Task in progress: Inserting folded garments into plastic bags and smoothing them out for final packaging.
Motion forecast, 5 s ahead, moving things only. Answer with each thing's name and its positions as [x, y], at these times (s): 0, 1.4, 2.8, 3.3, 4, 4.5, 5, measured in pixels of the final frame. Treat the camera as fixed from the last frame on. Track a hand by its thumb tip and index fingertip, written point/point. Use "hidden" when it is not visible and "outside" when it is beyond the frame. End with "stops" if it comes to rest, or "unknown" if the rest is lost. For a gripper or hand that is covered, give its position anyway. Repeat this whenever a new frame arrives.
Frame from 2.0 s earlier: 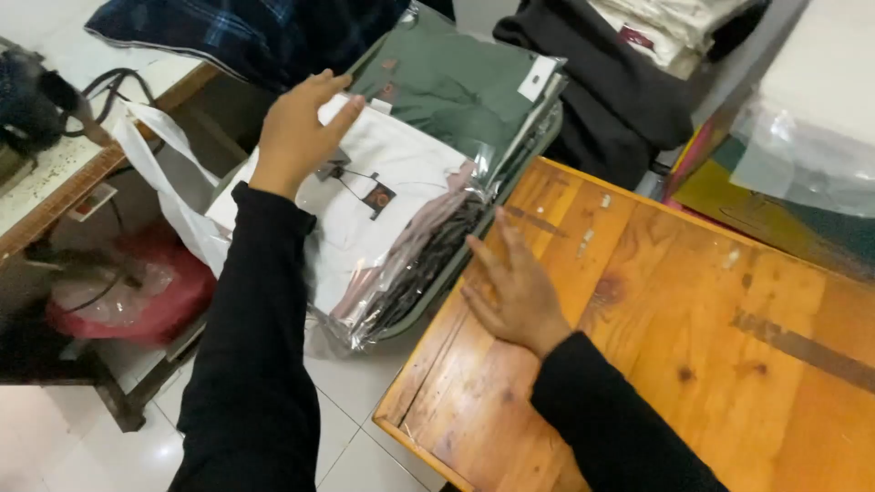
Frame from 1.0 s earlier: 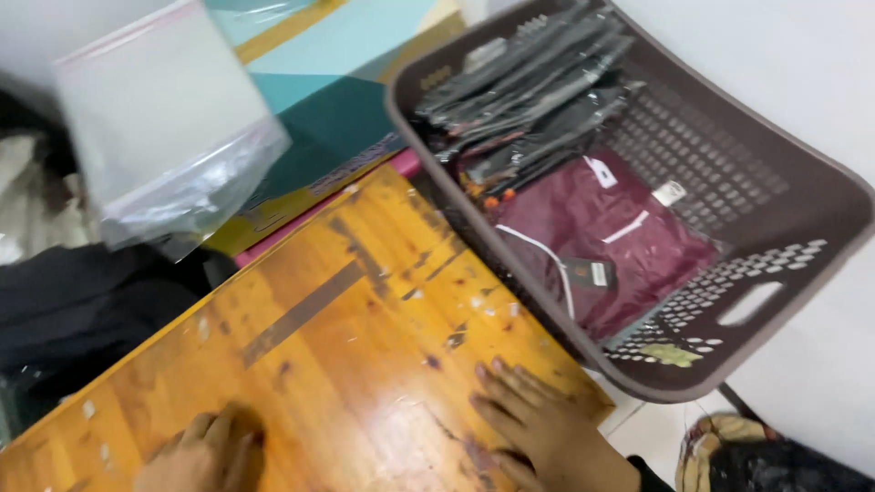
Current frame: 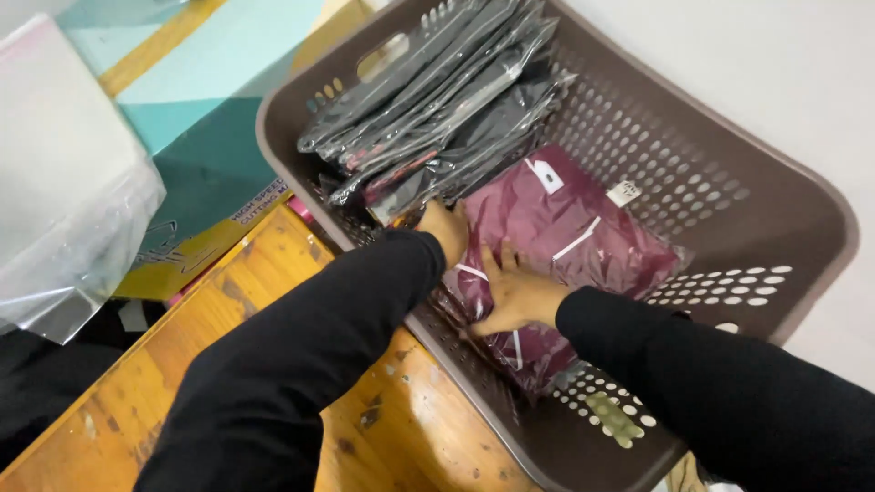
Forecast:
maroon folded shirt with white trim: [561, 253] [426, 302] outside outside outside stops
clear plastic bag with white size sticker: [561, 253] [426, 302] outside outside outside outside outside
left hand: [458, 235]/[462, 221] [323, 281]/[338, 245] outside outside outside outside outside
right hand: [473, 342]/[487, 250] [487, 214]/[483, 199] [250, 346]/[221, 366] [170, 385]/[163, 401] [194, 391]/[181, 380] [248, 388]/[201, 335] [222, 370]/[210, 276]

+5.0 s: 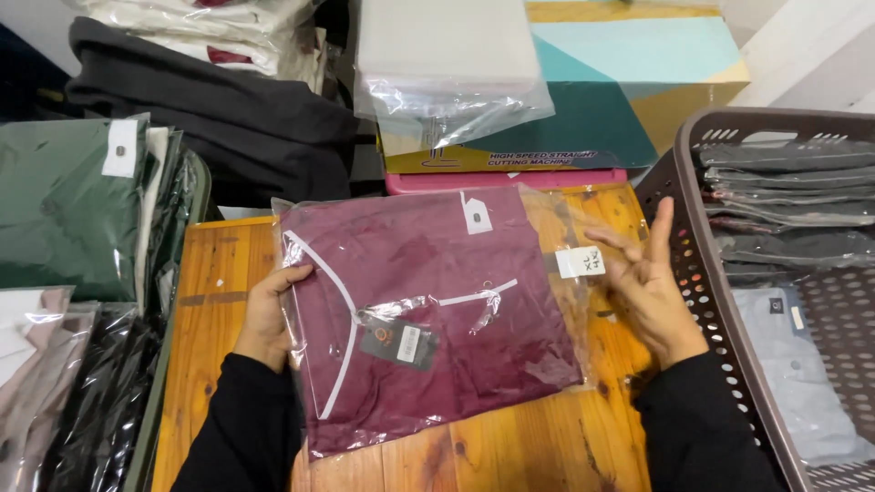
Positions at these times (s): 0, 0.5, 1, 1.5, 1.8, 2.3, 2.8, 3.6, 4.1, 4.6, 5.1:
maroon folded shirt with white trim: [431, 317] [422, 307] [411, 297] [410, 284] [427, 294] [445, 302] [450, 314] [450, 310] [450, 311] [461, 305] [538, 272]
clear plastic bag with white size sticker: [444, 317] [440, 307] [422, 296] [421, 283] [438, 292] [452, 299] [457, 311] [456, 306] [455, 308] [457, 305] [360, 299]
left hand: [311, 279]/[310, 254] [300, 267]/[298, 261] [283, 269]/[287, 264] [285, 267]/[280, 254] [296, 270]/[299, 268] [319, 281]/[327, 272] [327, 289]/[335, 247] [327, 291]/[335, 243] [329, 290]/[339, 245] [330, 282]/[344, 245] [204, 275]/[204, 266]
right hand: [613, 265]/[673, 200] [616, 292]/[642, 200] [581, 313]/[598, 223] [630, 276]/[626, 227] [597, 305]/[575, 274] [576, 302]/[567, 272] [583, 320]/[585, 255] [582, 317]/[560, 269] [541, 307]/[564, 279] [557, 295]/[567, 285] [638, 260]/[651, 227]

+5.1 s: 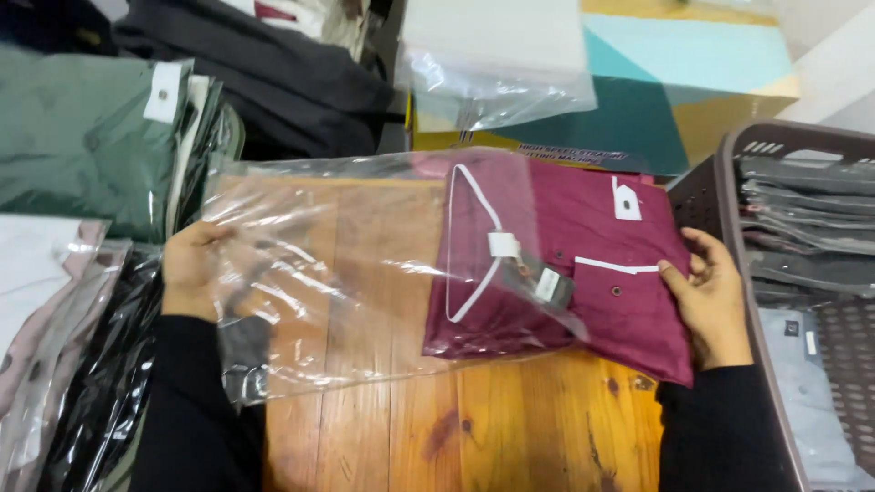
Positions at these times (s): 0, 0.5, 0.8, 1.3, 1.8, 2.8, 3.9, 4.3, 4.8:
clear plastic bag with white size sticker: [376, 273] [280, 233] [346, 236] [450, 242] [409, 306] outside hidden hidden hidden
left hand: [227, 232]/[227, 223] [135, 223]/[118, 161] [241, 187]/[241, 138] [423, 268]/[432, 265] [367, 458]/[358, 390] outside [55, 439]/[53, 445] [88, 425]/[91, 428] outside
right hand: [663, 265]/[681, 233] [659, 270]/[687, 228] [439, 385]/[461, 299] [480, 301]/[444, 255] [416, 322]/[429, 286] outside outside outside outside

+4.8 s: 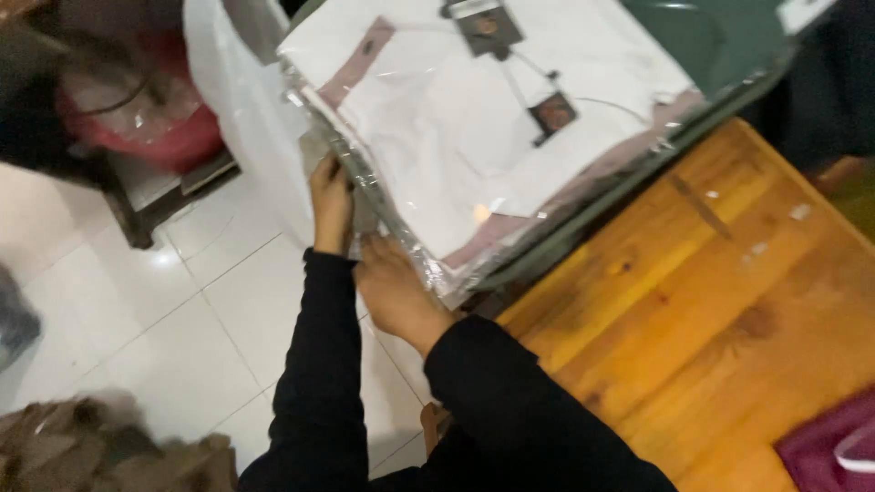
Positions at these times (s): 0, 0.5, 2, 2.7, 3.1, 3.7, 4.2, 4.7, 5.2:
maroon folded shirt with white trim: [841, 451] [841, 451] outside outside stops
left hand: [352, 158]/[348, 141] [504, 391]/[498, 371] outside outside outside outside outside outside outside
right hand: [376, 290]/[364, 272] outside outside outside outside outside outside outside outside

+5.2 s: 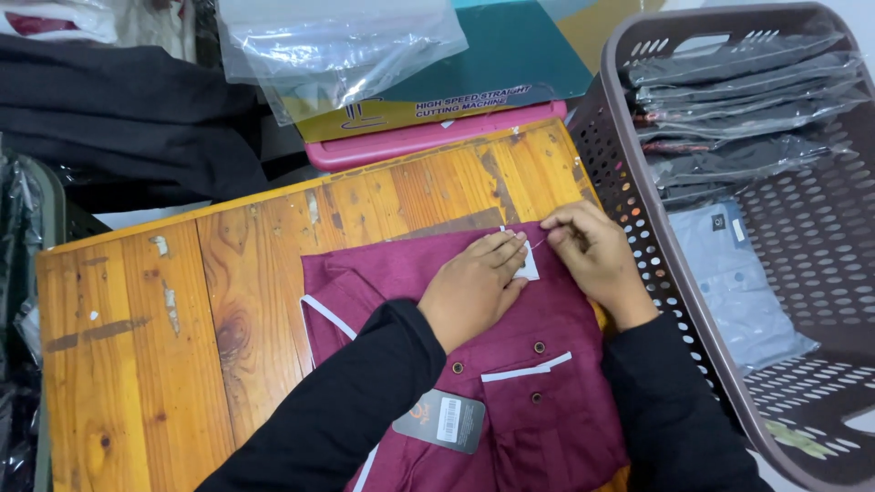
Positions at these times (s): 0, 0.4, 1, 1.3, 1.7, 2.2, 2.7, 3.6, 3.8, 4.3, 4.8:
left hand: [525, 282]/[528, 251] [525, 280]/[527, 248] [524, 282]/[528, 249] [525, 283]/[525, 240] [524, 280]/[524, 235] [524, 281]/[521, 234] [502, 269]/[489, 206] [456, 248]/[442, 202] [350, 195]/[317, 160] [296, 107]/[275, 109] [289, 105]/[290, 105]
right hand: [546, 227]/[545, 221] [545, 258]/[556, 268] [544, 250]/[537, 237] [537, 245]/[534, 244] [528, 242]/[532, 247] [565, 235]/[553, 237] [584, 218]/[576, 168] [558, 228]/[567, 192] [555, 222]/[554, 185] [462, 43]/[474, 62] [468, 61]/[463, 68]

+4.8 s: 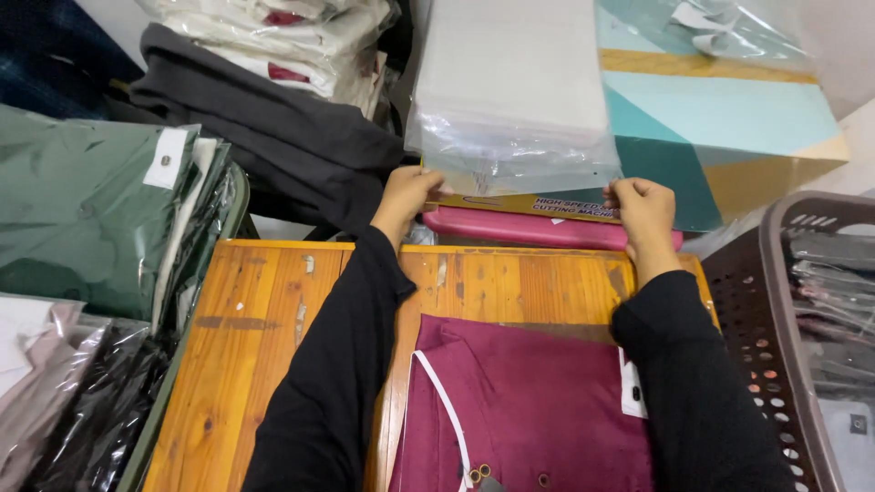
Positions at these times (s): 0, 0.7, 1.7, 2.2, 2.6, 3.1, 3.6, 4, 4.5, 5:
clear plastic bag with adhesive strip: [511, 109] [531, 344] [539, 467] [540, 461] [447, 485] [393, 471] [361, 455] [361, 445] [349, 442] [324, 457]
left hand: [443, 181]/[441, 179] [394, 421]/[387, 429] [415, 326]/[404, 310] [420, 334]/[402, 316] [339, 321]/[324, 287] outside outside/[407, 456] outside/[446, 447] outside/[439, 443] outside/[376, 440]
right hand: [613, 185]/[606, 189] outside outside outside outside outside outside outside outside/[475, 467] [406, 462]/[401, 415]

